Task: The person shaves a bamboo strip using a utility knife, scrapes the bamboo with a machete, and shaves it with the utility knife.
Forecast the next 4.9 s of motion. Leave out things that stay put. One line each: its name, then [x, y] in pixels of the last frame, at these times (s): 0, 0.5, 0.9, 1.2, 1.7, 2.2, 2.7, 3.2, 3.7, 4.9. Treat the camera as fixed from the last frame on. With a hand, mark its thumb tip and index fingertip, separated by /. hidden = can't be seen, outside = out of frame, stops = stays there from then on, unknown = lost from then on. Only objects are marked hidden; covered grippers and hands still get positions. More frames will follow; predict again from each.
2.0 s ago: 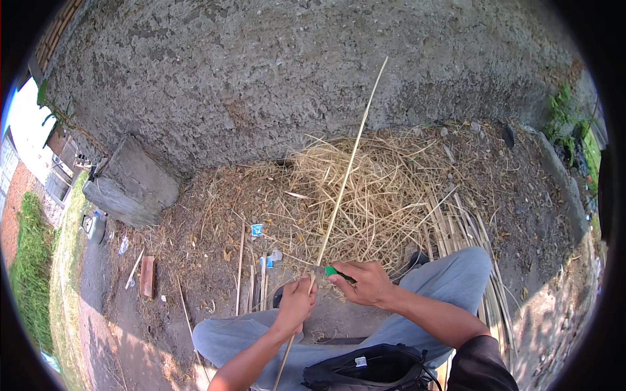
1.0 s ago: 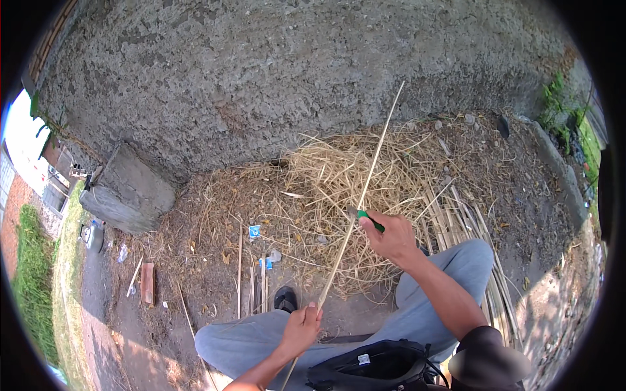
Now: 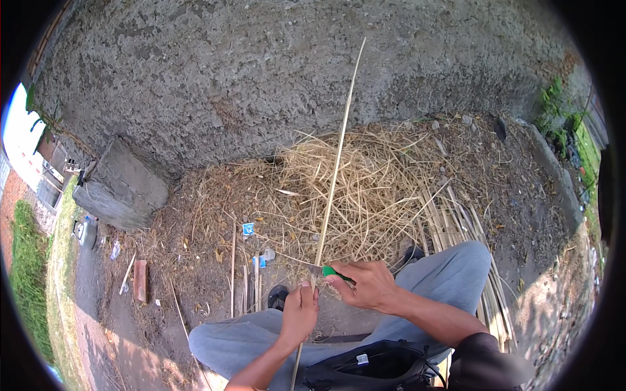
long bamboo strip: [328, 215] [323, 218] [322, 217] [325, 214] [326, 213] [347, 221] [342, 252] [331, 265] [326, 271] [262, 261]
green utility knife: [336, 274] [333, 271] [334, 269] [335, 268] [337, 260] [367, 209] [384, 189] [370, 197] [364, 202] [441, 156]
left hand: [307, 283]/[316, 301] [305, 285]/[314, 300] [306, 283]/[316, 301] [308, 286]/[322, 301] [308, 285]/[319, 300] [315, 298]/[320, 314] [295, 347]/[299, 353] [291, 365]/[295, 366] [293, 363]/[291, 369] [253, 381]/[252, 381]
right hand: [332, 280]/[333, 266] [329, 278]/[330, 263] [329, 274]/[332, 261] [331, 274]/[333, 261] [333, 265]/[335, 252] [352, 221]/[357, 211] [378, 188]/[381, 184] [364, 194]/[368, 189] [361, 210]/[367, 205] [446, 162]/[447, 160]

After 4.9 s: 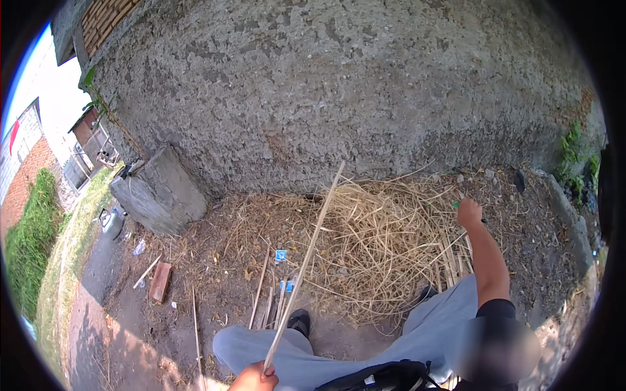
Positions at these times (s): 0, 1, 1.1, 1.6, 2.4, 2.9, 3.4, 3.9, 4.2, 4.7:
long bamboo strip: [301, 276] [375, 277] [381, 272] [385, 268] [356, 280] [354, 292] [358, 303] [348, 317] [343, 324] [343, 295]
green utility knife: [457, 206] [421, 236] [422, 236] [418, 234] [380, 262] [376, 267] [394, 257] [406, 247] [417, 250] [389, 260]
left hand: [271, 378]/[269, 380] [270, 382]/[266, 377] [295, 351]/[284, 343] [355, 292]/[359, 311] [342, 303]/[345, 321] [344, 308]/[343, 326] [342, 324]/[338, 341] [317, 370]/[317, 372] [294, 371]/[298, 380] [309, 337]/[308, 352]
right hand: [461, 212]/[462, 210] [415, 218]/[412, 227] [414, 219]/[411, 227] [407, 224]/[403, 228] [382, 264]/[387, 265] [381, 266]/[383, 266] [399, 259]/[401, 261] [412, 249]/[413, 251] [420, 255]/[420, 256] [385, 270]/[396, 268]

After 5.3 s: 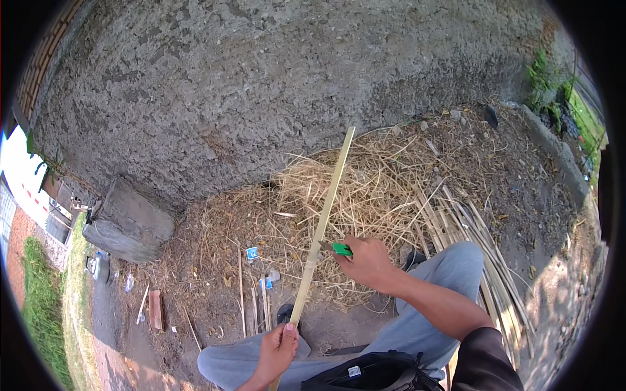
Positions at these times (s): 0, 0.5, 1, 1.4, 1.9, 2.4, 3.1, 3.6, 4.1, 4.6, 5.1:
long bamboo strip: [308, 274] [313, 276] [306, 270] [306, 269] [308, 274] [310, 274] [321, 276] [121, 255] [90, 308] [159, 299] [185, 282]
green utility knife: [345, 250] [334, 258] [323, 253] [328, 252] [321, 255] [353, 226] [359, 226] [517, 205] [465, 238] [432, 254] [411, 263]
left hand: [290, 326]/[297, 341] [300, 310]/[306, 332] [292, 307]/[298, 329] [292, 308]/[295, 328] [292, 310]/[297, 332] [293, 310]/[311, 329] [302, 314]/[316, 332] [135, 327]/[143, 333] [42, 308]/[52, 308] [168, 304]/[183, 300] [208, 298]/[222, 297]
right hand: [339, 253]/[348, 252] [342, 255]/[343, 251] [329, 256]/[333, 244] [325, 256]/[328, 244] [325, 259]/[322, 250] [345, 217]/[343, 225] [345, 221]/[345, 221] [511, 200]/[504, 195] [414, 356]/[418, 358] [426, 292]/[430, 294] [437, 279]/[440, 279]

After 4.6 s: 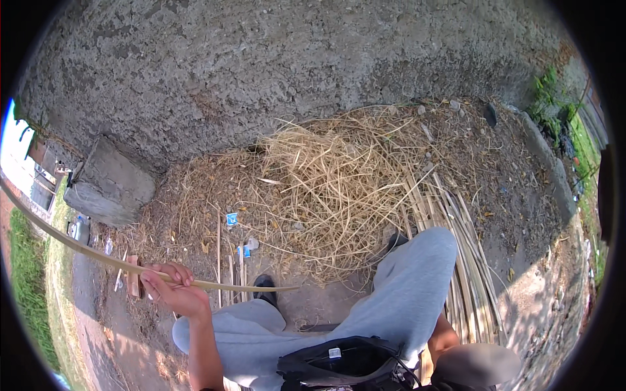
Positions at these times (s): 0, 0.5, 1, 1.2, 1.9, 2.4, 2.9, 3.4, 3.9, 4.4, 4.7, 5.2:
long bamboo strip: [132, 269] [160, 249] [170, 239] [166, 237] [190, 207] [188, 199] [176, 213] [222, 193] [218, 157] [109, 213] [109, 203] [150, 188]
green utility knife: [419, 240] [395, 245] stops
machete with wooden handle: [321, 327] [321, 327] [321, 327] [321, 327] [320, 330] [335, 322] [344, 297] [301, 199] [241, 167] [212, 210] [180, 208] [191, 203]
left hand: [141, 275]/[157, 270] [184, 267]/[198, 267] [195, 263]/[209, 265] [194, 265]/[207, 265] [217, 245]/[229, 239] [213, 239]/[229, 239] [201, 242]/[214, 240] [240, 236]/[254, 233] unknown
right hand: [406, 277]/[409, 279] [418, 265]/[421, 266] [431, 232]/[434, 231] [451, 164]/[451, 157] [337, 330]/[336, 325] [351, 325]/[347, 319] [360, 297]/[362, 298] [310, 228]/[310, 228] [235, 222]/[250, 227] [245, 211]/[253, 222] [218, 205]/[238, 223] [223, 217]/[243, 214]

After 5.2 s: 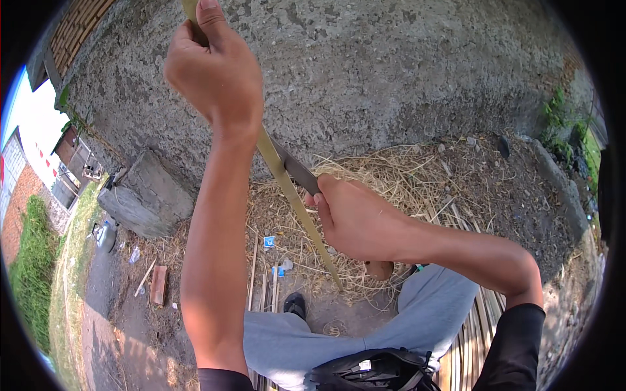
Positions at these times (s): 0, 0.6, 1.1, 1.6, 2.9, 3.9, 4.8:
long bamboo strip: [281, 174] [282, 176] [275, 173] [290, 186] [278, 193] [273, 197] [252, 200]
machete with wooden handle: [311, 184] [316, 194] [305, 188] [316, 198] [327, 259] [311, 235] [330, 274]
left hand: outside/[224, 33] outside/[225, 28] [210, 1]/[219, 34] outside/[235, 31] [200, 11]/[220, 39] [177, 21]/[207, 36] [143, 61]/[157, 63]
right hand: [321, 198]/[326, 203] [324, 212]/[327, 214] [316, 212]/[316, 212] [330, 228]/[335, 230] [335, 274]/[334, 272] [323, 266]/[324, 262] [335, 288]/[340, 288]

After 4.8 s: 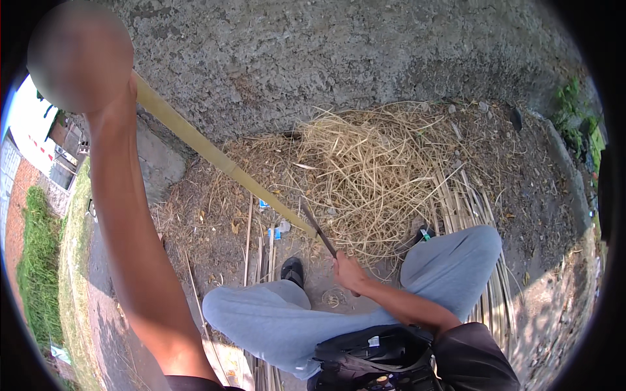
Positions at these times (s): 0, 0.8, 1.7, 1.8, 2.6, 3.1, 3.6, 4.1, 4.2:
long bamboo strip: [227, 167] [210, 180] [260, 157] [269, 154] [252, 166] [244, 151] [255, 154] [247, 169] [236, 168]
machete with wooden handle: [328, 244] [357, 270] [312, 101] [315, 93] [291, 160] [294, 147] [307, 195] [316, 229] [308, 229]
left hand: [77, 19]/[97, 15] [68, 53]/[84, 48] unknown
right hand: [333, 259]/[338, 258] [356, 279]/[359, 278] [310, 144]/[308, 156] [309, 131]/[308, 144] [303, 184]/[310, 188] [302, 189]/[309, 191] [317, 235]/[319, 231] [324, 251]/[327, 247] [321, 249]/[323, 247]

